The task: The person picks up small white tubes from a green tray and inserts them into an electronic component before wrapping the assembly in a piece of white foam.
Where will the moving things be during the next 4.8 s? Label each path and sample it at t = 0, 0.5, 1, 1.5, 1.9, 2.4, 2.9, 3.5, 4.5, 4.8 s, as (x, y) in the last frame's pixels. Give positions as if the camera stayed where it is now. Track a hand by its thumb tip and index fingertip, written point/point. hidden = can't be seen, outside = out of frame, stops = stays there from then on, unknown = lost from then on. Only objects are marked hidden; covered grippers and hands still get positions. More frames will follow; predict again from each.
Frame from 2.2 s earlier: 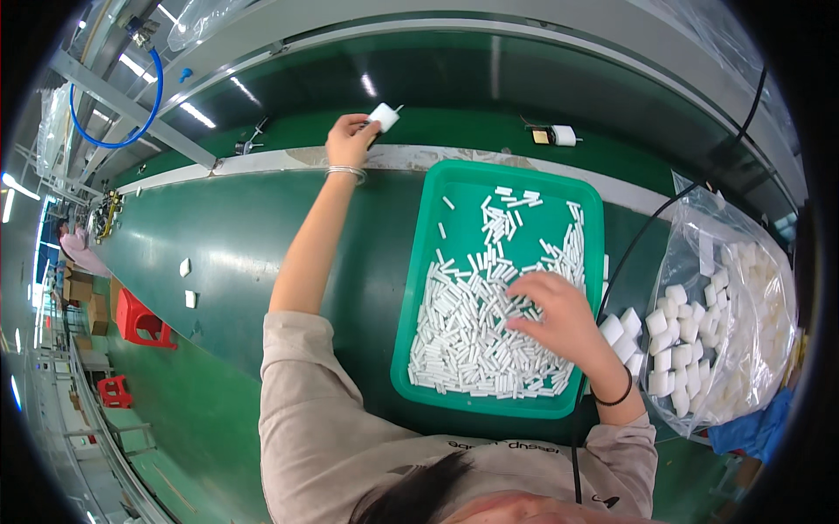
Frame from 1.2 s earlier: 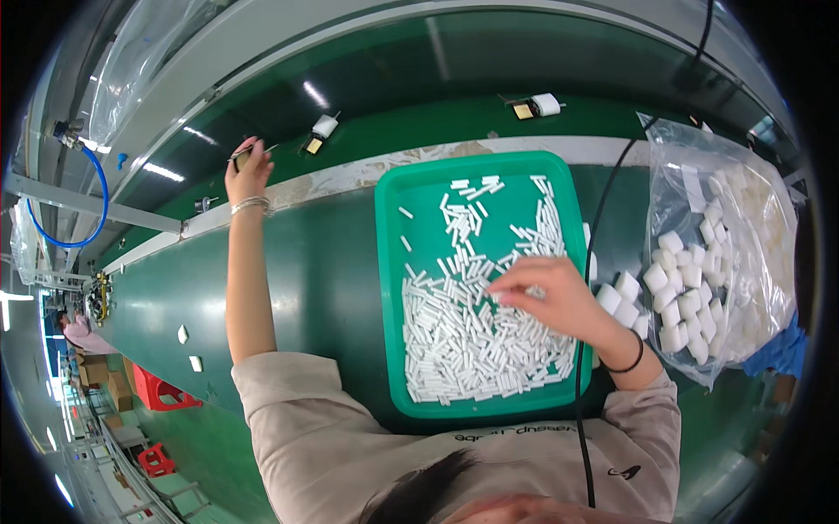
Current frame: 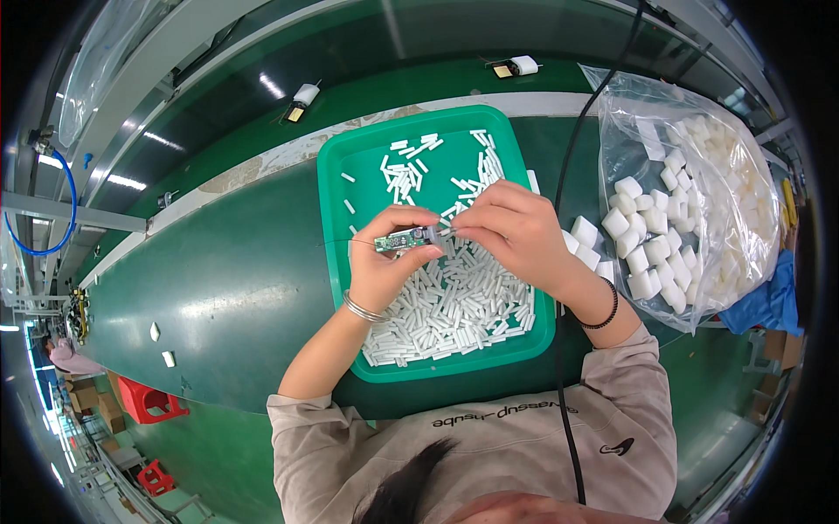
circuit board component: (405, 240) (415, 221) (408, 218) (391, 224) (387, 226) (387, 222) (397, 231) (411, 240) (187, 150) (199, 127)
white foam piece: (532, 182) (534, 184) (535, 185) (604, 121) (442, 201) (450, 220) (457, 216) (455, 232) (233, 137) (289, 105)
small white tube: (447, 232) (447, 231) (441, 217) (438, 214) (444, 220) (429, 215) hidden hidden hidden hidden
left hand: (439, 245)/(429, 212) (426, 232)/(420, 208) (416, 216)/(414, 198) (414, 217)/(410, 197) (414, 224)/(412, 202) (404, 232)/(398, 203) (426, 238)/(408, 209) (439, 246)/(418, 221) (247, 129)/(229, 133) (192, 164)/(179, 178)
right hand: (466, 232)/(466, 220) (520, 192)/(522, 178) (537, 194)/(534, 165) (597, 137)/(598, 112) (453, 230)/(437, 178) (462, 228)/(458, 199) (471, 221)/(474, 186) (458, 250)/(480, 216) (469, 260)/(460, 228) (478, 275)/(467, 242)

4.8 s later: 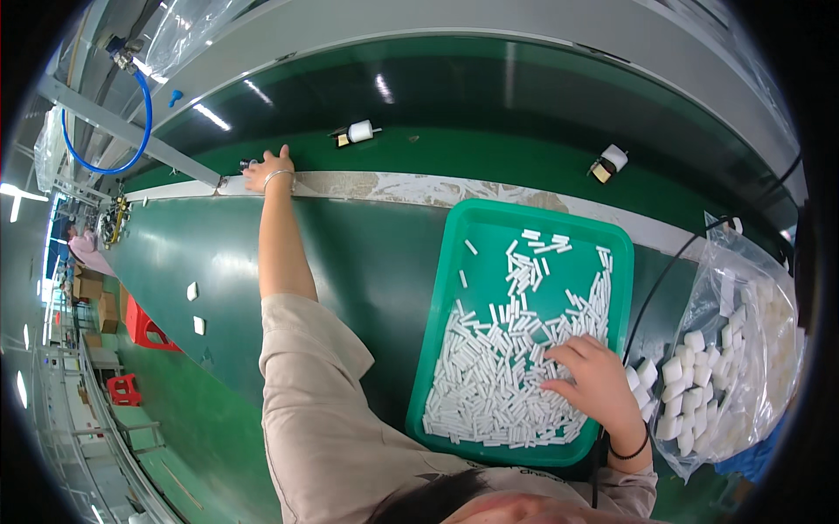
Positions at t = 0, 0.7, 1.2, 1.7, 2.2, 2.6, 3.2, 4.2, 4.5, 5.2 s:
circuit board component: (249, 165) (319, 142) (345, 116) (536, 371) (529, 362) (545, 364) (538, 348) (531, 323) (534, 324) (542, 319)
white foam piece: hidden hidden hidden hidden hidden hidden hidden (670, 341) (707, 303) (595, 293)
small white tube: hidden hidden (530, 371) (580, 356) (578, 362) (566, 357) (564, 355) hidden hidden hidden
left hand: (288, 140)/(269, 148) (331, 146)/(315, 140) (356, 112)/(342, 99) (517, 345)/(516, 282) (511, 341)/(507, 280) (545, 361)/(544, 323) (544, 356)/(540, 317) (548, 332)/(541, 305) (554, 332)/(545, 303) (553, 330)/(564, 302)
right hand: (550, 383)/(554, 351) (545, 375)/(545, 358) (538, 370)/(542, 362) (588, 360)/(587, 345) (583, 366)/(582, 351) (580, 361)/(585, 353) (574, 364)/(585, 353) (670, 357)/(671, 335) (692, 326)/(703, 306) (585, 319)/(582, 284)

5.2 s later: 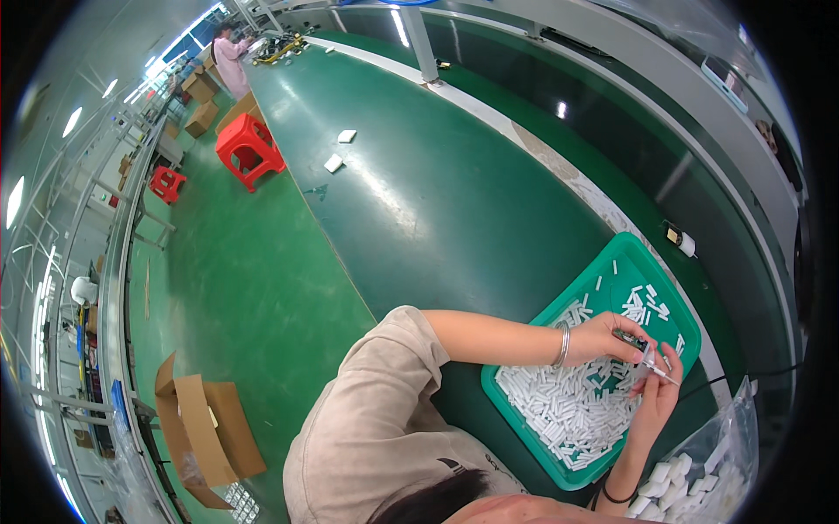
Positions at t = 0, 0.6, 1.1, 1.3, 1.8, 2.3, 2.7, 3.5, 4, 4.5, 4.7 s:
circuit board component: (633, 343) (631, 325) (627, 344) (625, 346) (622, 339) (624, 338) (591, 187) (564, 125) stops
circuit board component: (443, 64) (443, 64) (443, 64) (443, 64) (443, 64) (443, 64) (443, 64) (501, 83) (513, 96) (548, 73) (644, 171)
white foam piece: (654, 367) (655, 371) (643, 369) (641, 368) (640, 360) (638, 362) (611, 184) (569, 135) stops
left hand: (637, 355)/(652, 341) (632, 335)/(643, 316) (625, 359)/(636, 333) (625, 362)/(635, 339) (626, 362)/(636, 340) (632, 359)/(646, 337) (607, 179)/(604, 170) (505, 92)/(496, 81) (508, 103)/(507, 83) (544, 87)/(532, 74) (620, 165)/(625, 155)
right hand: (654, 366)/(664, 342) (655, 375)/(671, 360) (644, 380)/(666, 363) (643, 383)/(672, 364) (651, 376)/(666, 373) (652, 373)/(675, 363) (624, 389)/(627, 379) (579, 403)/(591, 399) (579, 410)/(589, 402) (594, 401)/(597, 392) (627, 389)/(631, 381)

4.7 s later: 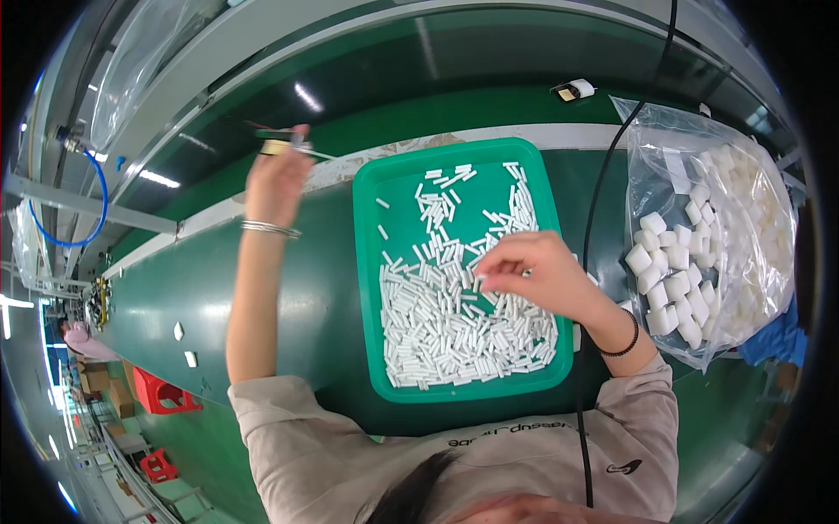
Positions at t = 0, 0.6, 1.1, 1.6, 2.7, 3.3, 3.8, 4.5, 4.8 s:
circuit board component: (278, 141) (423, 267) (429, 265) (438, 272) (425, 256) (424, 267) (436, 267) (446, 272) (445, 266)
white foam piece: hidden hidden hidden hidden (649, 239) (486, 247) (486, 254) stops
small white tube: (478, 283) (488, 248) (472, 255) (473, 268) (463, 249) (462, 258) hidden hidden hidden
left hand: (286, 145)/(285, 130) (420, 247)/(402, 212) (452, 264)/(433, 226) (468, 279)/(449, 238) (449, 262)/(429, 227) (440, 277)/(420, 247) (453, 278)/(433, 249) (467, 287)/(453, 259) (467, 282)/(454, 252)
right hand: (489, 283)/(485, 271) (501, 254)/(495, 243) (494, 253)/(492, 244) (494, 276)/(493, 264) (647, 254)/(656, 221) (494, 250)/(485, 240) (488, 268)/(496, 251) (479, 288)/(510, 251) (484, 279)/(507, 255)

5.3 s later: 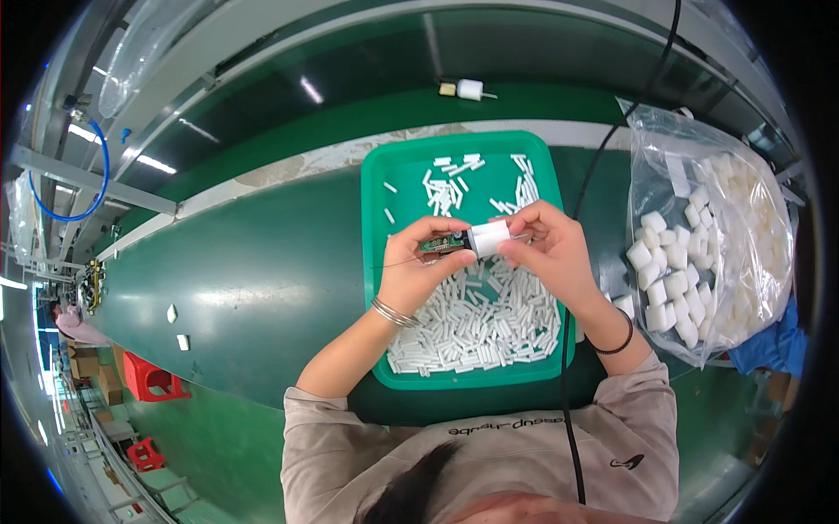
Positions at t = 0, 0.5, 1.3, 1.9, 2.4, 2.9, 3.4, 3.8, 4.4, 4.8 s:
circuit board component: (447, 242) (256, 155) (278, 147) stops
white foam piece: (489, 238) (253, 140) (285, 126) stops
bunch of white foam pieces: hidden (680, 264) (680, 264) (680, 264) (680, 264) (680, 264) (679, 255) (678, 248) (635, 229) (627, 226)
left hand: (468, 250)/(460, 221) (253, 145)/(241, 153) (258, 178)/(234, 188) (262, 173)/(255, 169) (267, 167)/(259, 164) (262, 170)/(255, 165) (266, 155)/(260, 149) (251, 159)/(247, 151) (276, 165)/(273, 159) (277, 167)/(276, 159)
right hand: (504, 245)/(512, 230) (602, 251)/(606, 236) (582, 268)/(582, 239) (633, 282)/(631, 264) (710, 264)/(710, 273) (688, 224)/(692, 209) (677, 224)/(679, 219) (680, 223)/(676, 214) (685, 205)/(689, 203) (672, 183)/(667, 171)

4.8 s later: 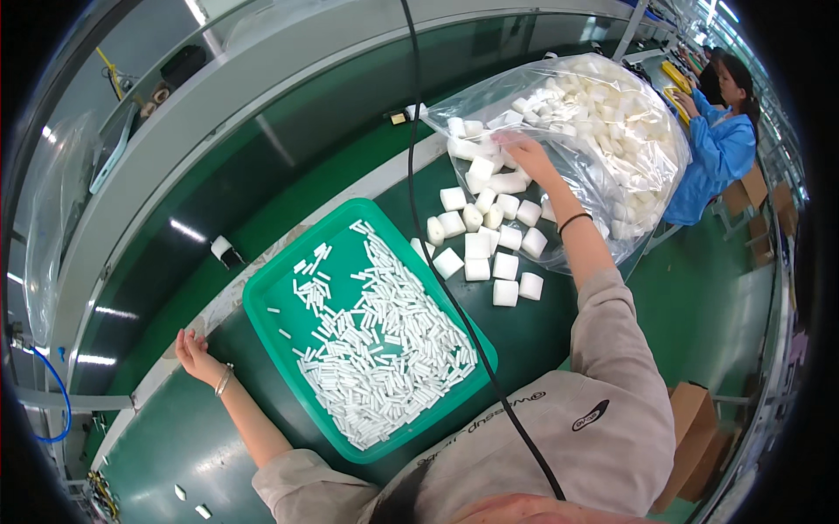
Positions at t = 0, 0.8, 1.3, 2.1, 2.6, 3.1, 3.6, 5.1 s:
green tray of white tubes: (367, 329) (367, 329) (369, 329) (336, 348) (337, 346) (336, 343) (326, 347) (326, 348)
bunch of white foam pieces: (485, 210) (482, 227) (460, 224) (445, 251) (445, 256) (443, 260) stops
left hand: (187, 333)/(183, 325) (191, 328)/(190, 320) (258, 327)/(248, 317) (249, 355)/(223, 336) (252, 358)/(227, 338) (251, 359)/(228, 339) (252, 362)/(230, 344) (245, 348)/(222, 335)
right hand: (506, 143)/(496, 136) (546, 208)/(547, 191) (491, 235)/(483, 220) (478, 199)/(457, 206) (479, 135)/(482, 129) (471, 181)/(451, 186) (458, 204)/(450, 207) (456, 212)/(455, 218)

